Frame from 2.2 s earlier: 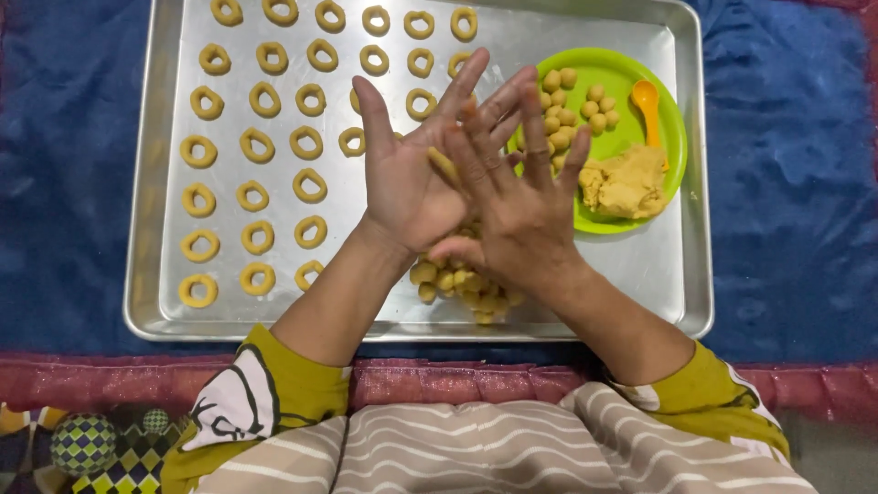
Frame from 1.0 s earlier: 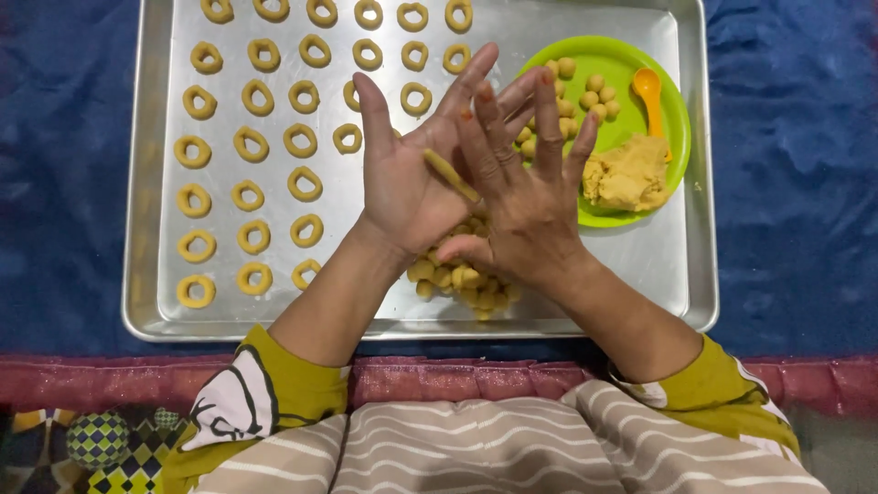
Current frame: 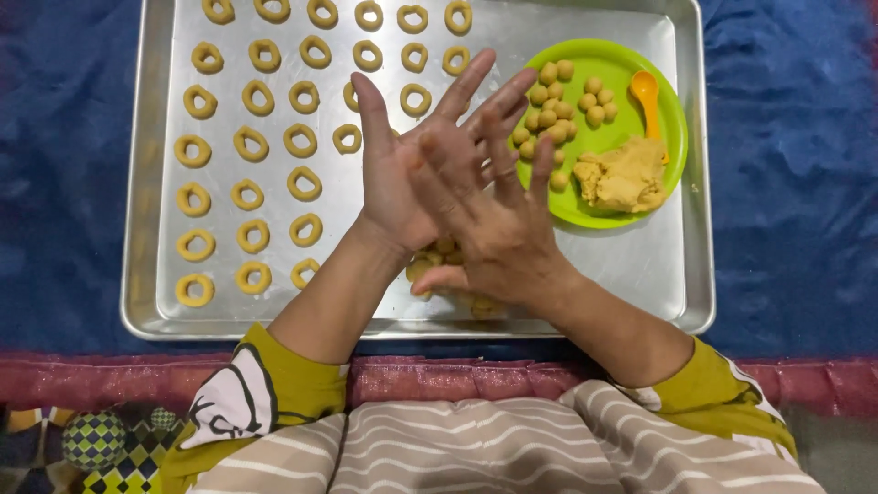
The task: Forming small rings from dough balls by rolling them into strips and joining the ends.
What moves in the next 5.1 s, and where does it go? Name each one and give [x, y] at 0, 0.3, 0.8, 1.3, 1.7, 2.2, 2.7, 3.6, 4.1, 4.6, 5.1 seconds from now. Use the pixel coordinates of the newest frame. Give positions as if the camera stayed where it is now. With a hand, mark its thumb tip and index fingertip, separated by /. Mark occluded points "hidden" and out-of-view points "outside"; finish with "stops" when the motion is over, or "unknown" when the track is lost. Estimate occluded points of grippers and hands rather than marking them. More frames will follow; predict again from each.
yellow dough piece: [450, 178] [456, 171] [446, 179] [443, 168] [478, 174] [499, 128] [496, 134] [494, 152] [474, 157] [442, 142] [447, 143]
left hand: [352, 85]/[490, 59] [353, 82]/[506, 57] [357, 84]/[492, 55] [353, 80]/[495, 53] [431, 105]/[529, 86] [494, 132]/[497, 124] [480, 124]/[478, 99] [480, 148]/[497, 132] [417, 82]/[403, 52] [378, 70]/[367, 43] [346, 60]/[332, 39]
right hand: [399, 283]/[407, 160] [442, 224]/[481, 95] [404, 293]/[408, 170] [421, 247]/[444, 122] [473, 178]/[478, 171] [481, 175]/[487, 124] [515, 144]/[517, 116] [499, 145]/[505, 131] [476, 157]/[477, 147] [454, 132]/[452, 130] [452, 112]/[439, 105]

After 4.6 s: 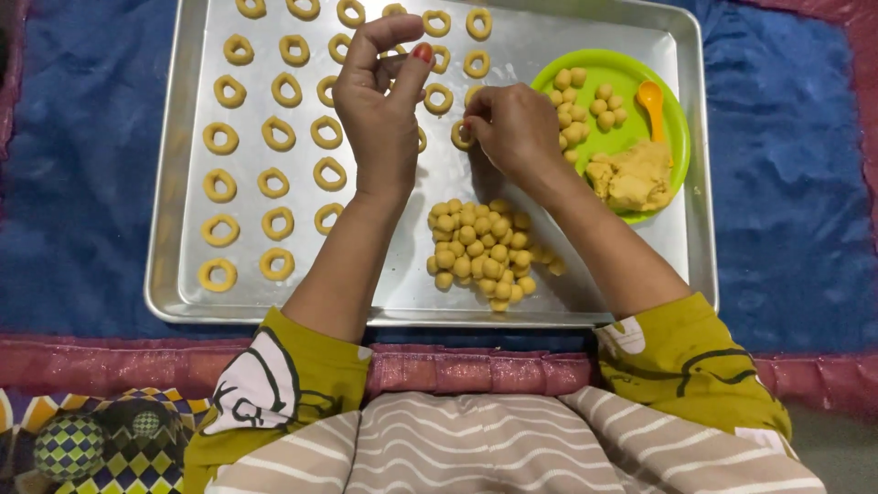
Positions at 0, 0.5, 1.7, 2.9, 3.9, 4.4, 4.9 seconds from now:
left hand: [424, 54]/[418, 26] [396, 42]/[385, 21] [431, 99]/[425, 92] [447, 114]/[434, 94] [381, 84]/[485, 50] [369, 87]/[461, 42] [400, 89]/[500, 48]
right hand: [476, 125]/[473, 124] [475, 106]/[463, 99] [473, 127]/[473, 111] [497, 205]/[491, 200] [430, 239]/[479, 116] [426, 275]/[441, 148] [449, 304]/[450, 173]

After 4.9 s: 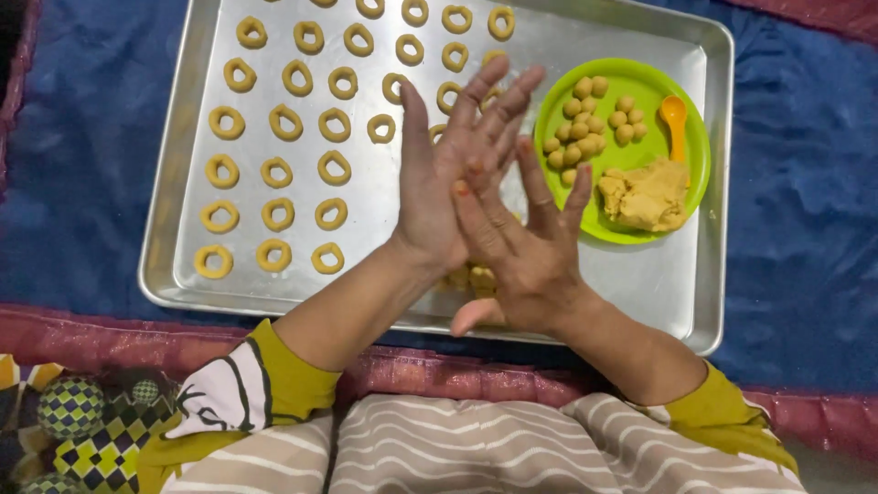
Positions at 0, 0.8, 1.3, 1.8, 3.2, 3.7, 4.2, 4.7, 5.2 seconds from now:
left hand: [398, 101]/[511, 59] [374, 122]/[497, 95] [376, 118]/[492, 90] [379, 120]/[499, 93] [383, 114]/[509, 94] [381, 113]/[502, 95] [376, 111]/[512, 94] [377, 115]/[504, 95] [378, 111]/[502, 93]
right hand: [440, 326]/[450, 188] [446, 264]/[476, 150] [434, 299]/[439, 179] [425, 326]/[420, 209] [449, 264]/[484, 135] [423, 335]/[411, 216] [446, 259]/[486, 126] [433, 305]/[428, 185] [443, 275]/[447, 149]

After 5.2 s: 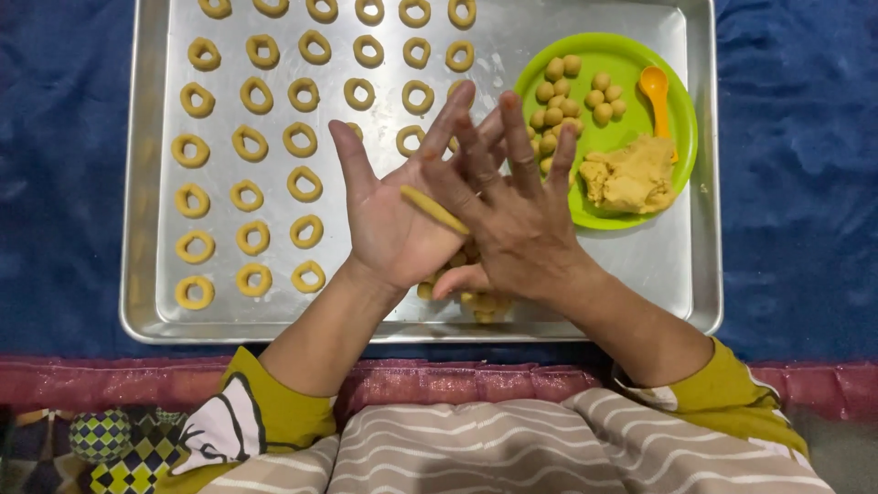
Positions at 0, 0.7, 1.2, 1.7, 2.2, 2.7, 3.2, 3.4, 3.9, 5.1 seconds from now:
yellow dough piece: [435, 210] [434, 214] [433, 216] [429, 214] [426, 211] [422, 209] [416, 227] [441, 212] [487, 169] [483, 172]
left hand: [334, 122]/[470, 89] [333, 129]/[464, 93] [338, 124]/[474, 96] [339, 120]/[467, 91] [337, 126]/[470, 90] [336, 122]/[471, 86] [340, 117]/[473, 84] [341, 124]/[487, 91] [479, 164]/[492, 180] [473, 152]/[471, 142]
right hand: [420, 287]/[415, 155] [408, 319]/[385, 209] [422, 290]/[426, 154] [408, 358]/[374, 238] [410, 330]/[393, 201] [405, 303]/[404, 178] [406, 334]/[376, 222] [446, 264]/[456, 124] [491, 171]/[492, 161] [490, 159]/[500, 130]

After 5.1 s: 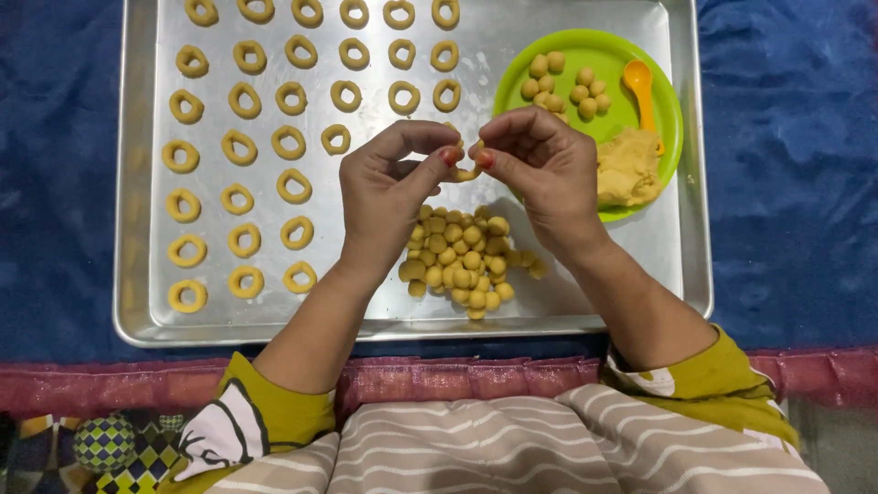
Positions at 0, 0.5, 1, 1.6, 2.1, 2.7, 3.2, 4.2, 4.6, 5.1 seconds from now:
yellow dough piece: [465, 169] [467, 172] [467, 173] [429, 178] [349, 183] [346, 182] [346, 182] [345, 189] [348, 188] [329, 185]
left hand: [455, 149]/[452, 139] [456, 162]/[465, 147] [452, 157]/[459, 140] [323, 100]/[312, 84] [281, 99]/[256, 83] [280, 96]/[256, 77] [284, 99]/[260, 80] [327, 179]/[324, 178] [324, 183]/[323, 178] [333, 122]/[313, 111]
right hand: [473, 155]/[482, 127] [464, 159]/[468, 142] [463, 161]/[472, 148] [431, 170]/[429, 165] [350, 166]/[348, 167] [341, 147]/[327, 139] [334, 137]/[339, 129] [363, 186]/[359, 183] [372, 193]/[355, 181] [437, 235]/[425, 226]

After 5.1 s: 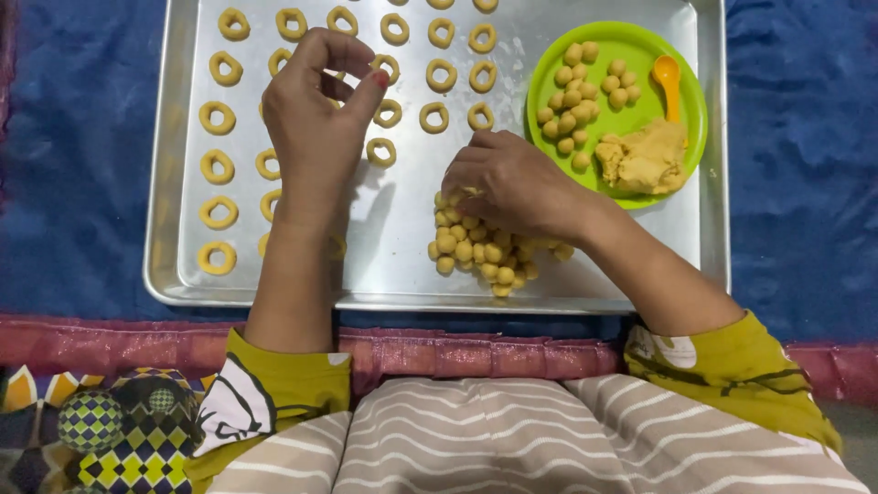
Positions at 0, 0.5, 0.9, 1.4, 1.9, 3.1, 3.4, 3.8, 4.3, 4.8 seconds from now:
yellow dough piece: [464, 192] [495, 162] [456, 160] hidden hidden hidden hidden hidden hidden hidden
left hand: [381, 79]/[366, 64] [436, 67]/[510, 61] [364, 80]/[481, 41] [350, 90]/[474, 39] [357, 81]/[478, 40] [367, 91]/[492, 62] [368, 89]/[489, 64] [366, 91]/[484, 62] [374, 88]/[494, 60] [371, 83]/[489, 59]
right hand: [465, 205]/[455, 195] [492, 170]/[501, 153] [438, 247]/[449, 128] [431, 249]/[446, 123] [419, 273]/[419, 155] [431, 279]/[422, 157] [425, 290]/[408, 177] [419, 259]/[419, 141] [432, 291]/[412, 174] [421, 255]/[426, 132]

